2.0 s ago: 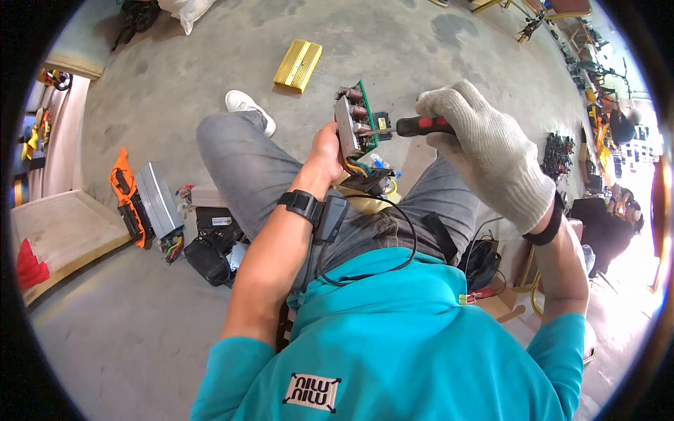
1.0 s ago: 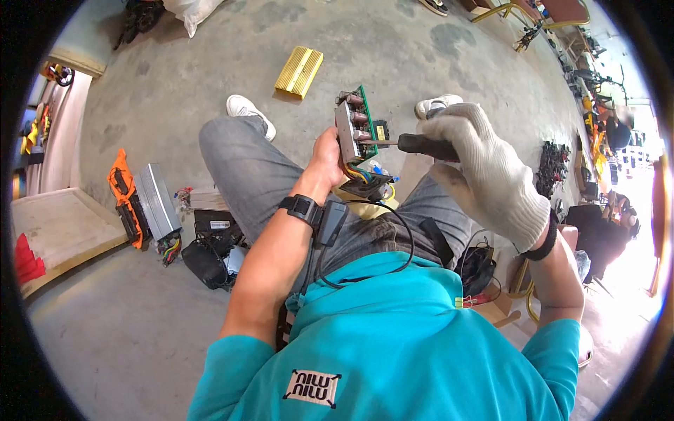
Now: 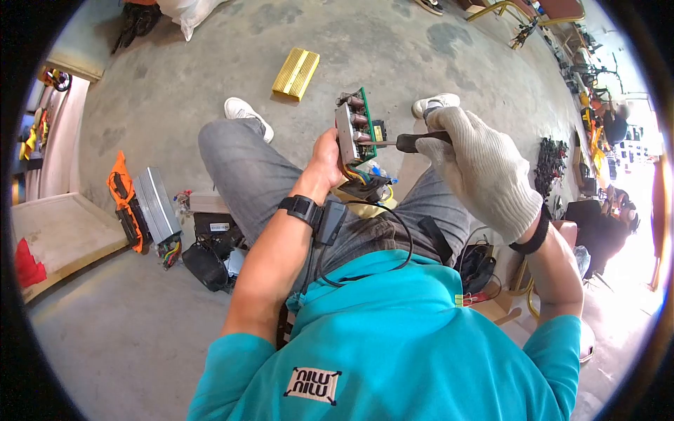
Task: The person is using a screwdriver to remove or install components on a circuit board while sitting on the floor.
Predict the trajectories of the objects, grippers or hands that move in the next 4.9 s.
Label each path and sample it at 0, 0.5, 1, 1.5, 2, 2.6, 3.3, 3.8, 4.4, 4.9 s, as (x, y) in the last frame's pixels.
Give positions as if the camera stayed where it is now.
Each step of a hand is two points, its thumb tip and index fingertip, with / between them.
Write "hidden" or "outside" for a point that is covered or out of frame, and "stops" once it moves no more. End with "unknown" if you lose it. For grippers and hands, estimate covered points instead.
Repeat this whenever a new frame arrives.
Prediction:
screwdriver with black and red handle: (406, 143) (409, 145) (406, 146) (406, 143) (408, 141) (405, 146) (403, 141) (403, 142) (400, 137) (392, 144)
right hand: (442, 158)/(438, 133) (444, 162)/(441, 126) (428, 175)/(426, 140) (430, 164)/(427, 125) (442, 152)/(439, 112) (429, 161)/(423, 128) (425, 151)/(422, 105) (417, 163)/(409, 122) (431, 153)/(420, 121) (412, 159)/(407, 128)

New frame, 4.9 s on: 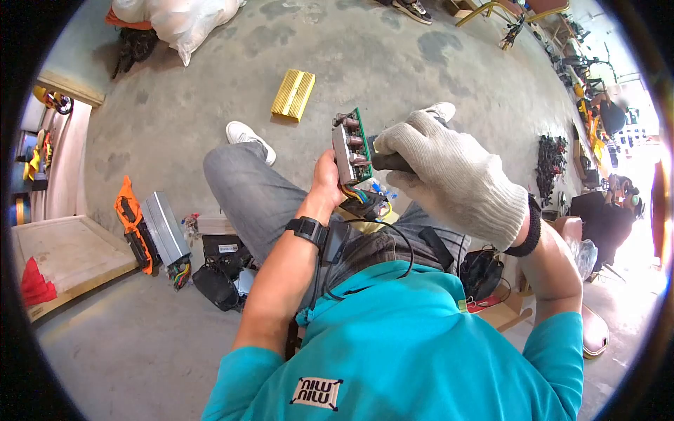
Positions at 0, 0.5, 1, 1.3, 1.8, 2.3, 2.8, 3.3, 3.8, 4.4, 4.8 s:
green circuit board with capacitors and wires: (353, 149) (344, 145) (326, 157) (324, 153) (322, 153) (323, 152) (327, 150) (332, 150) (341, 147) stops
screwdriver with black and red handle: (383, 162) (450, 77) (414, 103) (388, 144) (363, 155) (360, 152) (375, 131) (416, 144) (421, 167) stops
left hand: (335, 149)/(353, 142) (329, 145)/(342, 144) (315, 154)/(334, 157) (316, 149)/(335, 152) (312, 150)/(335, 150) (312, 149)/(337, 148) (318, 144)/(345, 142) (321, 148)/(348, 140) (327, 140)/(357, 138) (330, 143)/(360, 143) (331, 145)/(361, 144)
right hand: (403, 175)/(396, 145) (480, 76)/(476, 70) (421, 103)/(421, 109) (389, 143)/(390, 150) (359, 157)/(364, 161) (356, 151)/(361, 158) (377, 132)/(381, 140) (433, 151)/(429, 153) (437, 177)/(433, 174) (434, 178)/(428, 174) (432, 181)/(431, 167)

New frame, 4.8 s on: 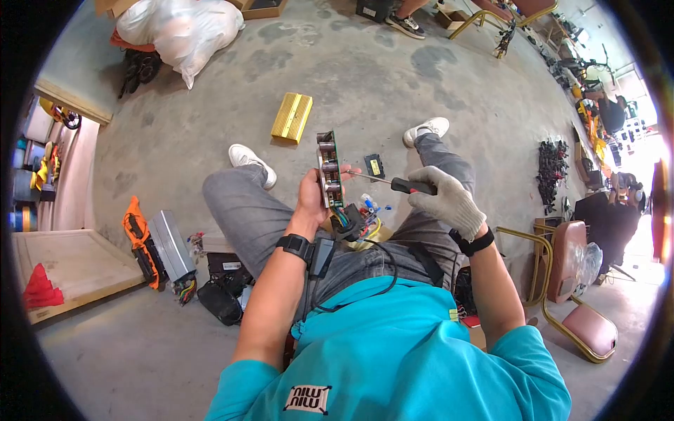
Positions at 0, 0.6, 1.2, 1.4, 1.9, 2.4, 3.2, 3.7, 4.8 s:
screwdriver with black and red handle: (399, 184) (397, 175) (425, 173) (418, 181) (387, 186) (383, 185) (376, 185) (366, 177) (365, 183)
right hand: (413, 197)/(413, 183) (413, 184)/(419, 164) (451, 181)/(453, 160) (449, 192)/(450, 164) (418, 196)/(414, 165) (412, 192)/(409, 165) (410, 199)/(395, 169) (401, 185)/(379, 152) (396, 190)/(384, 154)

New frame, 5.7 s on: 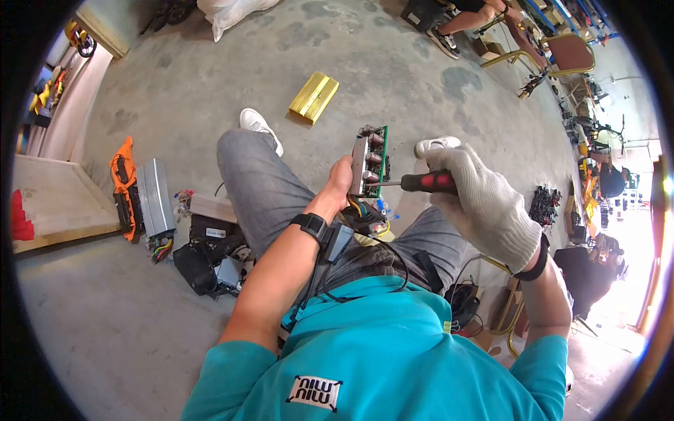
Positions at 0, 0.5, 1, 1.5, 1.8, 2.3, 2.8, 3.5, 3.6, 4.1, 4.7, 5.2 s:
right hand: (435, 198)/(432, 157) (445, 191)/(444, 148) (439, 197)/(433, 157) (437, 198)/(430, 160) (437, 199)/(431, 158) (447, 194)/(444, 152) (440, 198)/(437, 155) (439, 197)/(441, 147) (436, 197)/(437, 148) (444, 191)/(444, 142) (439, 196)/(437, 150) (439, 193)/(440, 139)

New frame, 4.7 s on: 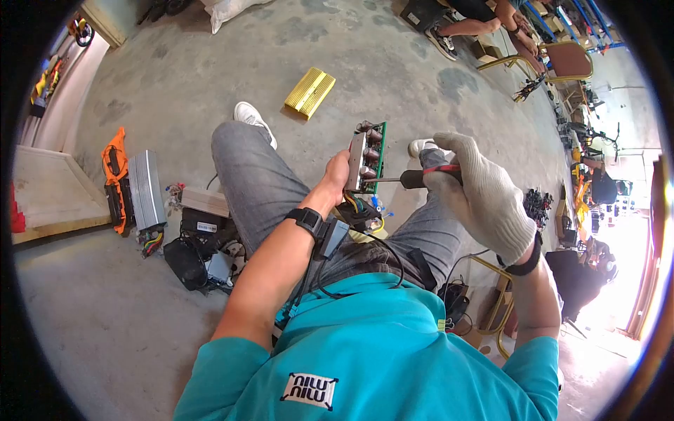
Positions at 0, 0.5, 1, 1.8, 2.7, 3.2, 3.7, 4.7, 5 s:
right hand: (438, 194)/(438, 149) (438, 190)/(441, 137) (435, 198)/(423, 154) (429, 193)/(422, 151) (441, 191)/(437, 147) (440, 190)/(439, 139) (436, 190)/(435, 142) (438, 191)/(431, 149) (433, 195)/(429, 150)

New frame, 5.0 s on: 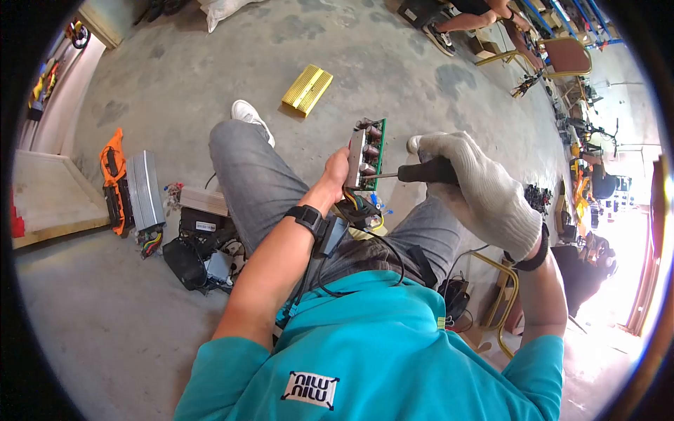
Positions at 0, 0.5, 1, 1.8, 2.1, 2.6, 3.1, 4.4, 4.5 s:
right hand: (434, 193)/(430, 147) (437, 189)/(434, 145) (444, 187)/(441, 142) (439, 189)/(433, 145) (442, 184)/(440, 139) (443, 192)/(439, 147) (442, 190)/(424, 178) (439, 187)/(429, 153) (441, 188)/(430, 154)

